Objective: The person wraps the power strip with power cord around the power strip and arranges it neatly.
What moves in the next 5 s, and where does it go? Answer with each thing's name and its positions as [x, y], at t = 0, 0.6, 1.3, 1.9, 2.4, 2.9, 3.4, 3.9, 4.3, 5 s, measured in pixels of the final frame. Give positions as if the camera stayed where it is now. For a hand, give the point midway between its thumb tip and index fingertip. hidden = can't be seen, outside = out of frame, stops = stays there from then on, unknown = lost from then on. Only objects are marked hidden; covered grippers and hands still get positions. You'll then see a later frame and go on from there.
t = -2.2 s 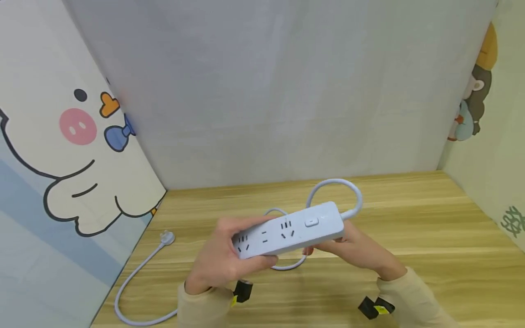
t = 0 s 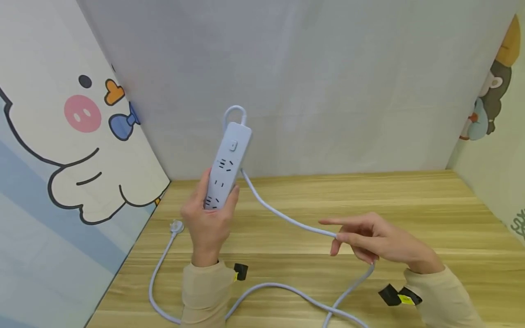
white power strip with cord: [226, 168] [253, 179] [281, 211] [286, 242] [311, 272] [298, 256] [276, 189] [251, 171] [260, 176] [269, 191]
left hand: [225, 177] [239, 185] [264, 211] [265, 243] [287, 263] [286, 250] [271, 199] [252, 182] [251, 184] [254, 198]
right hand: [327, 234] [349, 244] [350, 244] [371, 202] [369, 196] [357, 188] [340, 203] [322, 223] [325, 237] [332, 232]

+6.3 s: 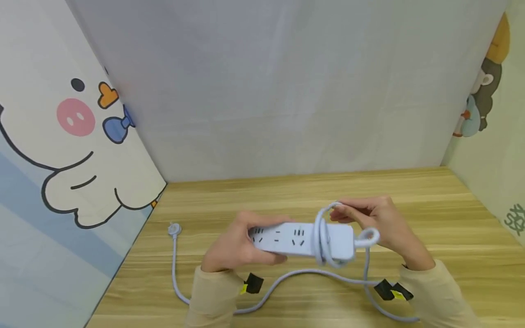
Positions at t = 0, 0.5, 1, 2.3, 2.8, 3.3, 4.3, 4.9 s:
white power strip with cord: [300, 240] [280, 191] [250, 177] [297, 209] [319, 246] [323, 250] [306, 226] [282, 187]
left hand: [285, 236] [273, 198] [246, 184] [278, 211] [295, 235] [299, 240] [290, 223] [270, 192]
right hand: [330, 206] [320, 218] [319, 230] [315, 263] [336, 220] [346, 205] unknown

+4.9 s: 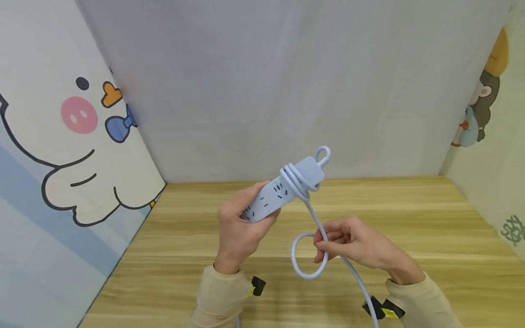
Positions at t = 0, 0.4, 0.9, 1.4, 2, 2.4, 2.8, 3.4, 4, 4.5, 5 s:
white power strip with cord: [281, 190] [262, 181] [260, 179] [255, 178] [242, 176] [226, 172] [273, 212] [316, 281] [292, 220] [232, 173] [245, 176]
left hand: [270, 195] [252, 187] [245, 185] [239, 184] [224, 180] [213, 180] [253, 212] [288, 261] [279, 220] [232, 180] [231, 182]
right hand: [311, 242] [317, 241] [327, 234] [332, 231] [331, 232] [344, 230] [354, 221] [349, 198] [324, 215] [307, 239] [314, 250]

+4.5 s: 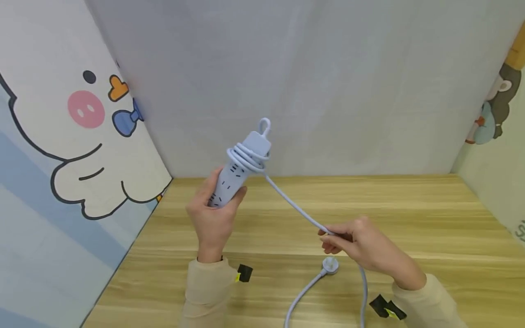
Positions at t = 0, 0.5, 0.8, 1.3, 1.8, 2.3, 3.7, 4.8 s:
white power strip with cord: [239, 169] [251, 173] [262, 184] [299, 260] [299, 245] [280, 185] [298, 240] [268, 176]
left hand: [238, 177] [238, 178] [245, 188] [275, 246] [287, 237] [275, 193] [279, 234] [265, 187]
right hand: [314, 237] [322, 249] [332, 241] [346, 207] [335, 209] [327, 211] [339, 211] [314, 226]

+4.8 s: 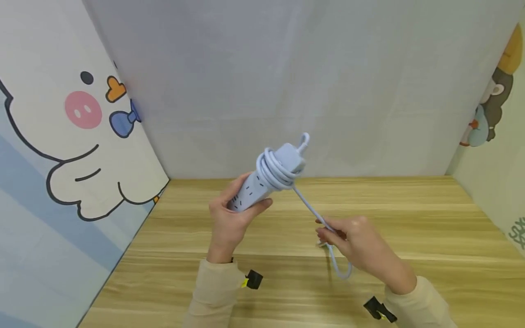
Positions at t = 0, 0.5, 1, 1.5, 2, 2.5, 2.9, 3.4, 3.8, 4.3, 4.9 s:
white power strip with cord: [265, 178] [244, 170] [240, 170] [238, 172] [294, 235] [315, 276] [298, 222] [275, 184] [276, 192] [301, 213] [313, 242]
left hand: [262, 189] [240, 178] [236, 178] [231, 178] [273, 222] [298, 256] [285, 218] [264, 188] [265, 190] [285, 209] [298, 235]
right hand: [310, 227] [310, 245] [310, 251] [315, 264] [333, 238] [345, 202] [325, 218] [304, 236] [322, 224] [348, 200] [338, 226]

